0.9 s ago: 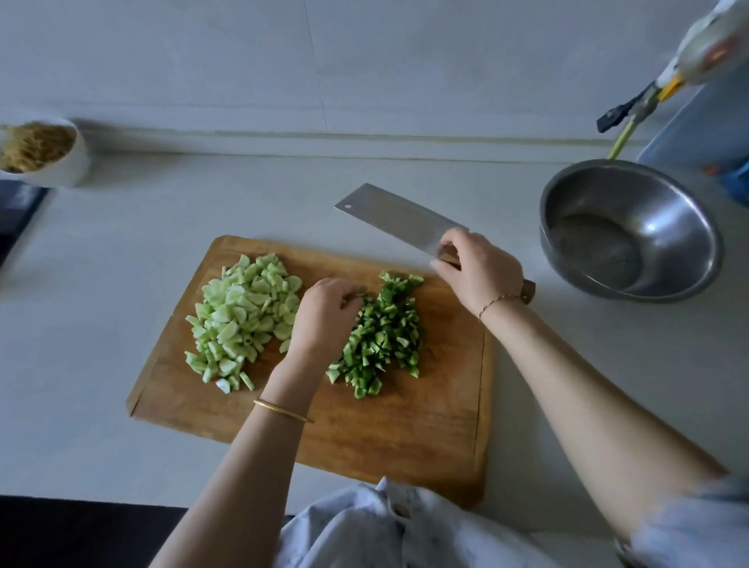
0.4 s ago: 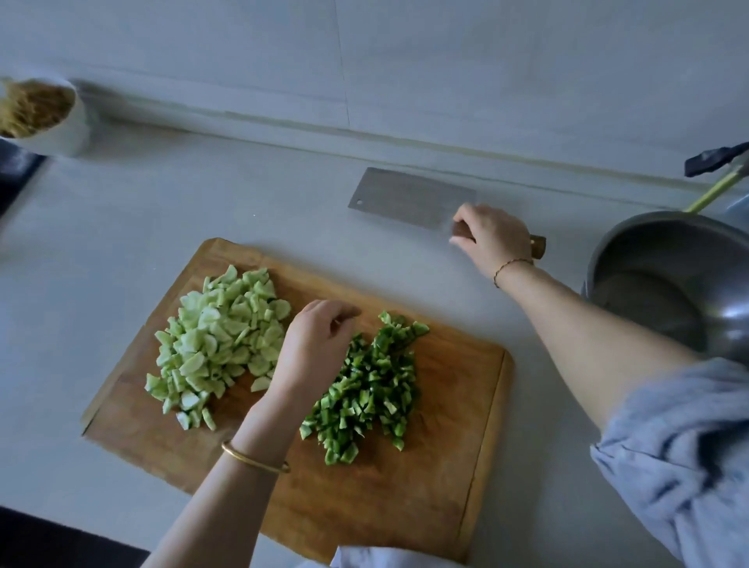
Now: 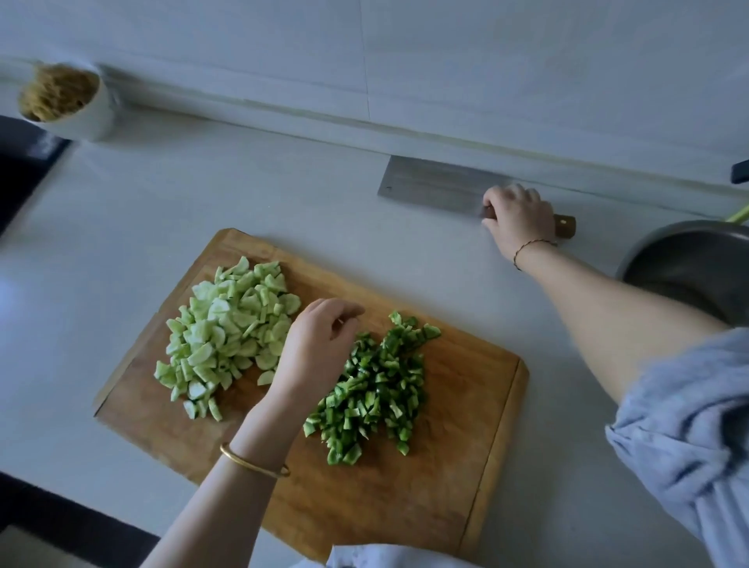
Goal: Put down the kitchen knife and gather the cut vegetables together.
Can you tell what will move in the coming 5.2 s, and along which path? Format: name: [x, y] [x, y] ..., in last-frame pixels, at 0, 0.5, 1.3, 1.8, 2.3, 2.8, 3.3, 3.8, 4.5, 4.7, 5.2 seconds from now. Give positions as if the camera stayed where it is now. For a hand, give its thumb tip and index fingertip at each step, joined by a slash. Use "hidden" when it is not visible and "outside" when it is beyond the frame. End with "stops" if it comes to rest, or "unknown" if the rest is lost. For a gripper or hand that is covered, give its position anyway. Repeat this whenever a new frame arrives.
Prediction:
pile of chopped dark green peppers: [374, 389] [368, 394] [394, 424] [402, 428] [396, 433] stops
left hand: [352, 314]/[364, 303] [320, 399]/[313, 362] [376, 378]/[382, 339] [369, 378]/[380, 335] [357, 393]/[370, 355] [353, 405]/[364, 371] [360, 424]/[356, 387] [317, 398]/[335, 379] [283, 364]/[323, 338] [192, 380]/[201, 349] [159, 273]/[178, 257]
right hand: [488, 218]/[495, 206] [387, 329]/[381, 317] [403, 374]/[386, 354] [446, 369]/[419, 353] [422, 377]/[395, 364] [435, 387]/[409, 364] [458, 412]/[433, 374] [497, 399]/[457, 362] [399, 409]/[427, 360] [373, 392]/[368, 347] [275, 330]/[299, 308]

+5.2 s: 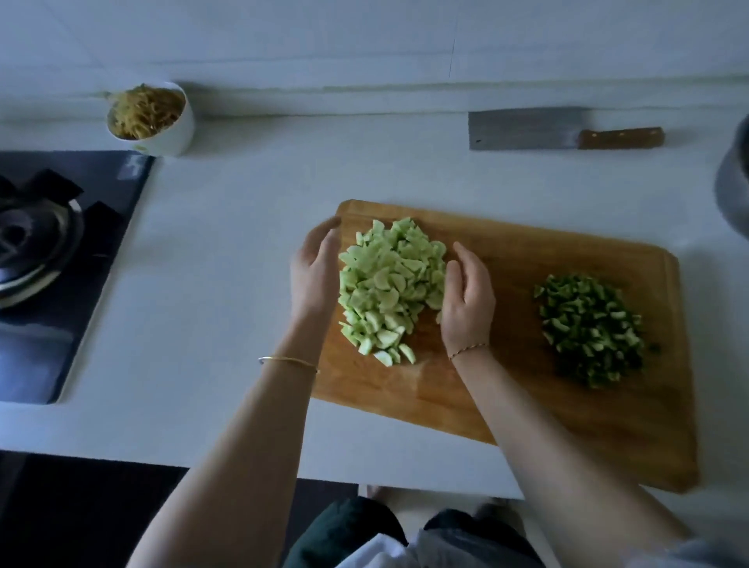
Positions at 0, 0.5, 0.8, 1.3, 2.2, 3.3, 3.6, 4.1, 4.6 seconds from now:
pile of pale green vegetable slices: [390, 287] [386, 290] [384, 295] [383, 297] [382, 302] [442, 320] [442, 320] [453, 310] [452, 311]
left hand: [336, 232]/[343, 217] [413, 222]/[428, 224] [410, 235]/[425, 230] [406, 237]/[423, 231] [355, 307]/[334, 270] [424, 366]/[337, 326] [447, 356]/[365, 324] [432, 355]/[394, 331] [428, 356]/[389, 326]
right hand: [453, 263]/[455, 246] [445, 246]/[437, 237] [433, 255]/[429, 242] [422, 254]/[424, 240] [475, 332]/[479, 293] [436, 422]/[457, 352] [471, 412]/[485, 347] [449, 334]/[471, 307] [474, 327]/[474, 307]

